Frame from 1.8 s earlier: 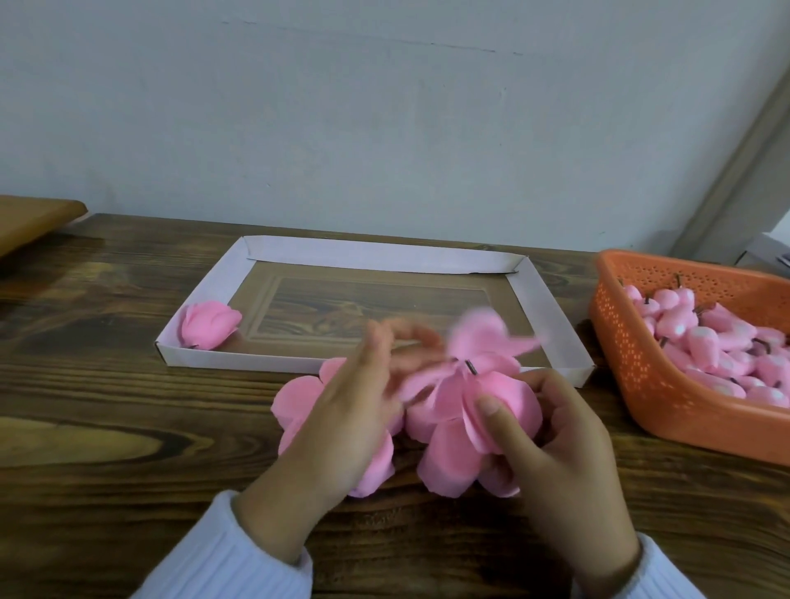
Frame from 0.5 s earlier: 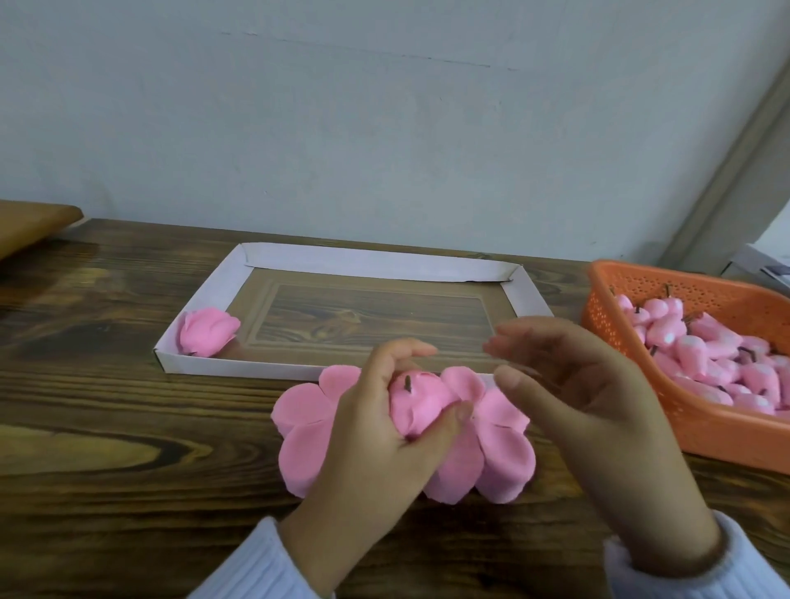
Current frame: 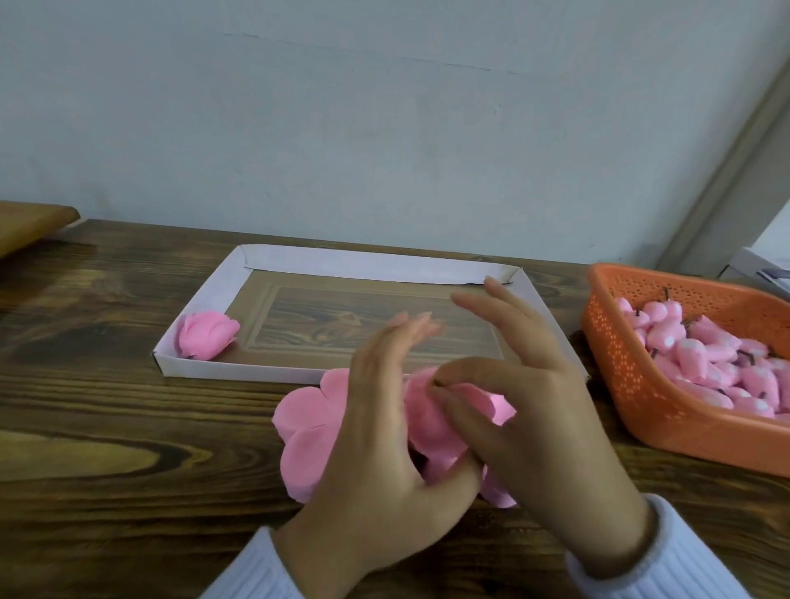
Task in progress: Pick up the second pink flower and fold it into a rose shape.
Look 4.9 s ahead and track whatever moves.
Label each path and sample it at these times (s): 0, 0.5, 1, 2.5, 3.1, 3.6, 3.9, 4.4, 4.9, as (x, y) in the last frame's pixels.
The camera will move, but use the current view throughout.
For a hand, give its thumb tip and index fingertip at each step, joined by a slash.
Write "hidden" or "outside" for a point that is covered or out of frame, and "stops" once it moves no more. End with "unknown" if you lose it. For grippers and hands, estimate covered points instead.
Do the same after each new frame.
pink soap rose: (434, 414) (446, 427) (439, 404) (440, 434) (454, 423) (442, 406) (414, 418) (416, 412) (418, 420)
left hand: (480, 449)/(441, 317) (494, 448)/(491, 360) (491, 439)/(416, 313) (486, 445)/(467, 386) (494, 452)/(487, 362) (510, 491)/(478, 343) (485, 425)/(481, 401) (482, 422)/(481, 398) (482, 425)/(487, 410)
right hand: (441, 391)/(426, 390) (451, 393)/(439, 397) (396, 431)/(391, 380) (451, 395)/(438, 386) (474, 387)/(460, 388) (472, 397)/(420, 383) (428, 396)/(377, 385) (431, 411)/(382, 393) (440, 385)/(376, 386)

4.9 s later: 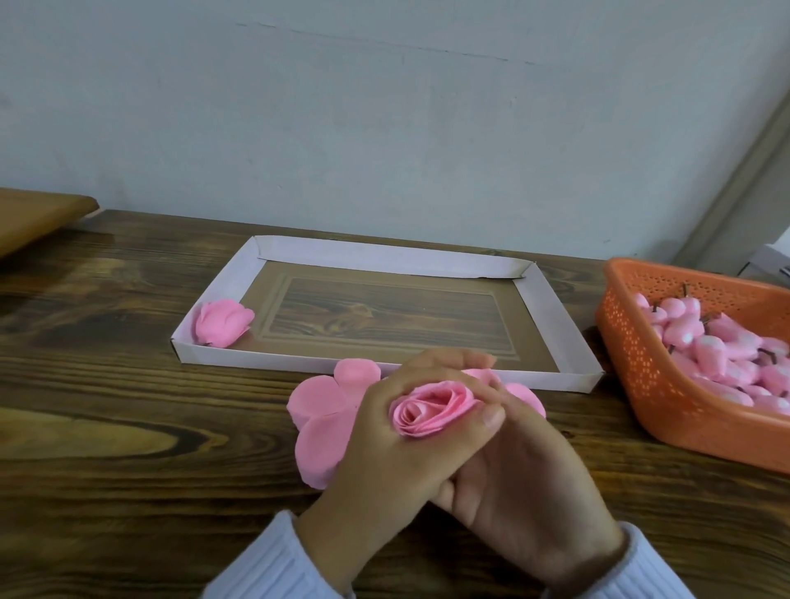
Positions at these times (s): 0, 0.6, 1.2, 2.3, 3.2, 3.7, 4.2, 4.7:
pink soap rose: (432, 409) (443, 424) (452, 418) (449, 390) (451, 397) (437, 380) (441, 381) (441, 398)
left hand: (498, 414)/(502, 400) (517, 428)/(514, 394) (514, 444)/(501, 369) (491, 436)/(489, 377) (502, 436)/(496, 380) (483, 422)/(458, 354) (492, 426)/(468, 348) (498, 424)/(494, 371)
right hand: (455, 374)/(390, 375) (443, 417)/(400, 397) (435, 413)/(392, 386) (467, 417)/(449, 406) (473, 423)/(454, 415) (480, 420)/(460, 414) (479, 422)/(453, 413) (482, 397)/(493, 381)

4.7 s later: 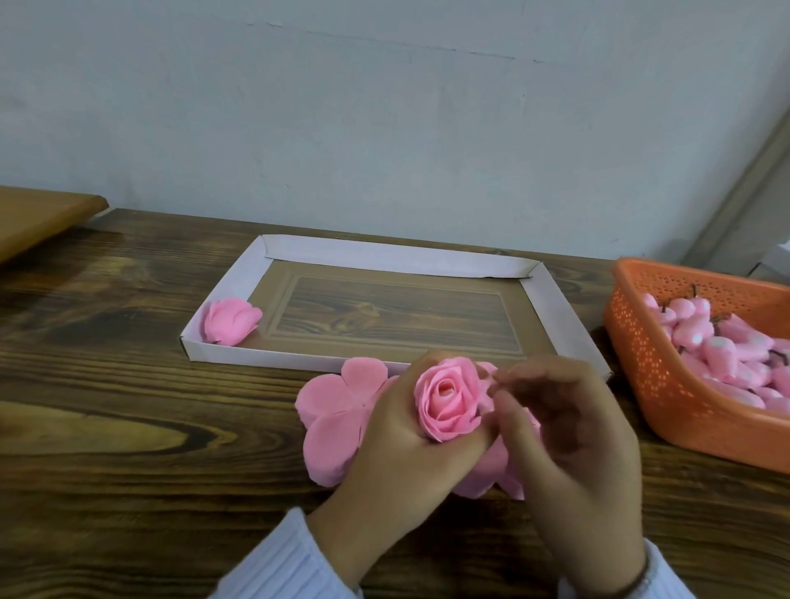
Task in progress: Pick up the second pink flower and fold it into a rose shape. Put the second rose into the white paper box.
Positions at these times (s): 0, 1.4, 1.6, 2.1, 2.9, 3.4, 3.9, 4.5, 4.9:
pink soap rose: (451, 398) (440, 422) (449, 425) (447, 430) (444, 425) (455, 400) (399, 301) (296, 318) (274, 327)
left hand: (507, 424)/(504, 371) (520, 413)/(525, 388) (534, 436)/(528, 401) (523, 425)/(526, 394) (516, 416)/(524, 393) (505, 404)/(499, 376) (435, 298)/(421, 299) (296, 322)/(297, 324) (273, 316)/(258, 323)
right hand: (492, 397)/(502, 380) (457, 387)/(395, 375) (444, 409)/(399, 386) (449, 426)/(405, 396) (445, 416)/(404, 394) (466, 406)/(421, 378) (492, 398)/(460, 358) (521, 393)/(485, 359) (513, 393)/(485, 361)

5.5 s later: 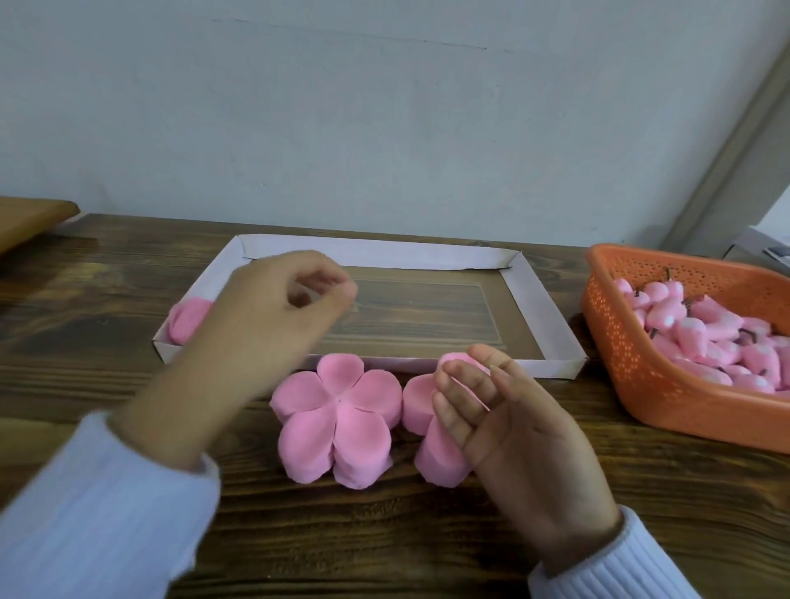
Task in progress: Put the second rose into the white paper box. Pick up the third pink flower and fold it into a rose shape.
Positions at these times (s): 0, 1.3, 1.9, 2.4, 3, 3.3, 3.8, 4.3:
pink soap rose with bud core and stem: hidden hidden (516, 335) (512, 363) (467, 387) (462, 380) (443, 392) (396, 372)
pink five-petal sheet: (438, 417) (438, 417) (465, 405) (431, 400) (427, 383) (445, 371) (454, 419) hidden
left hand: (356, 279)/(357, 292) (421, 386)/(430, 376) (423, 388)/(422, 392) (383, 343)/(391, 367) (375, 336)/(403, 346) (410, 342)/(390, 306) (503, 385)/(491, 344) (440, 363)/(424, 326)
right hand: (484, 373)/(463, 347) (675, 345)/(694, 354) (522, 339)/(503, 329) (502, 370)/(508, 353) (454, 398)/(465, 367) (450, 398)/(468, 369) (440, 434)/(421, 365) (455, 400)/(462, 354)

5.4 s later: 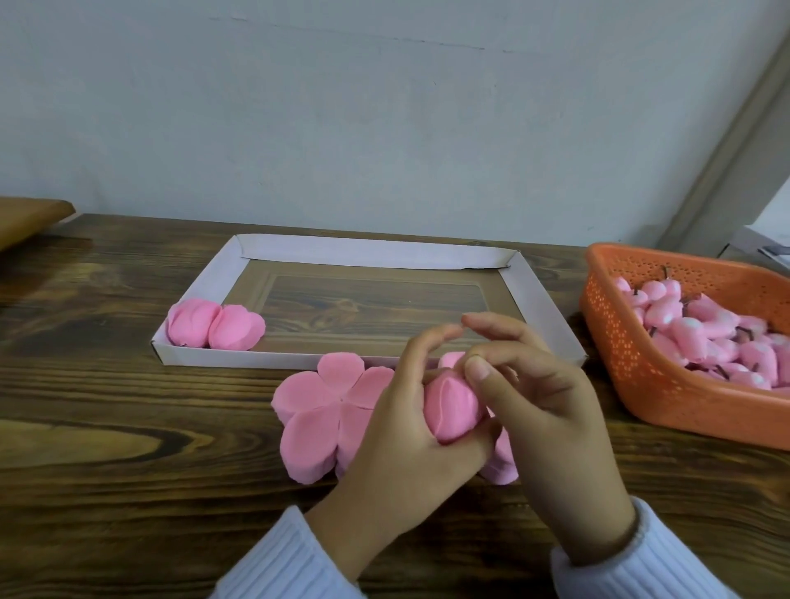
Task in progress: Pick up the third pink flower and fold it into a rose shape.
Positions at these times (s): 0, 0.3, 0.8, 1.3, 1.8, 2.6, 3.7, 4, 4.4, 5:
pink soap rose with bud core and stem: (452, 406) (443, 384) (457, 386) (525, 370) (501, 378) (496, 377) (479, 383) (472, 377) (471, 378) (422, 383)
pink five-petal sheet: (333, 405) (333, 405) (333, 405) (333, 405) (333, 405) (339, 400) (418, 358) (426, 349) (463, 376) (426, 391)
left hand: (500, 422)/(479, 329) (477, 399)/(473, 349) (488, 428)/(494, 330) (298, 368)/(296, 366) (288, 386)/(306, 376) (298, 361)/(314, 363) (375, 338)/(391, 321) (379, 327)/(399, 319) (383, 316)/(438, 306) (484, 390)/(465, 325)
right hand: (471, 372)/(448, 374) (449, 349)/(431, 337) (397, 404)/(408, 390) (468, 366)/(488, 380) (454, 382)/(464, 389) (453, 374)/(461, 357) (430, 370)/(454, 359) (451, 369)/(449, 358) (449, 389)/(447, 354) (414, 398)/(375, 378)

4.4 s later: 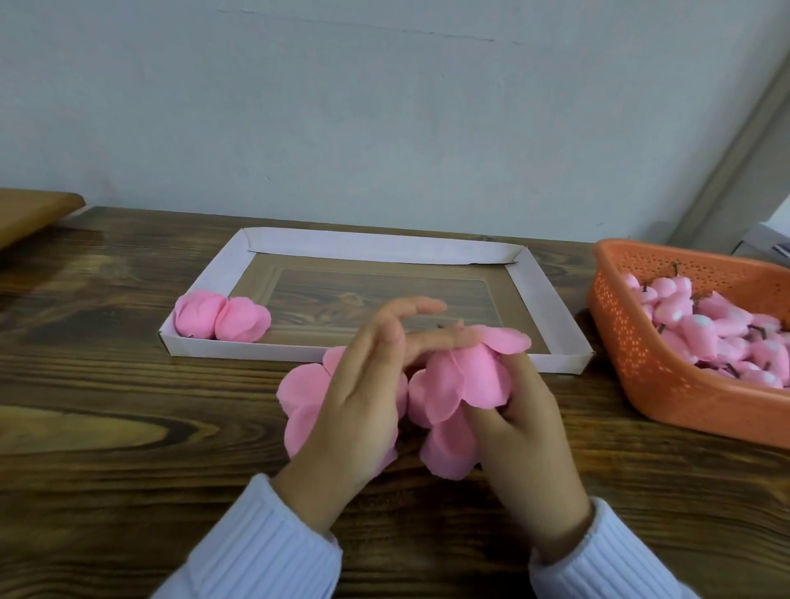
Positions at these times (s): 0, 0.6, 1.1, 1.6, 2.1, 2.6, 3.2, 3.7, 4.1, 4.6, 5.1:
pink soap rose with bud core and stem: (475, 372) (425, 377) (429, 385) (441, 415) (456, 397) (464, 360) (418, 377) (426, 380) (419, 381) (429, 385) (435, 392)
pink five-petal sheet: (467, 368) (434, 384) hidden hidden hidden hidden hidden hidden hidden hidden hidden
left hand: (387, 309)/(443, 300) (488, 384)/(470, 319) (473, 389)/(460, 322) (478, 410)/(467, 290) (490, 413)/(474, 306) (480, 399)/(434, 278) (484, 387)/(481, 368) (492, 390)/(490, 369) (498, 405)/(490, 366) (495, 397)/(498, 363) (503, 407)/(495, 369)
right hand: (453, 384)/(451, 348) (417, 391)/(378, 371) (465, 365)/(456, 348) (426, 389)/(424, 399) (478, 359)/(474, 371) (468, 368)/(461, 341) (447, 372)/(387, 348) (446, 387)/(386, 354) (429, 389)/(378, 371) (427, 386)/(378, 370) (441, 389)/(385, 367)

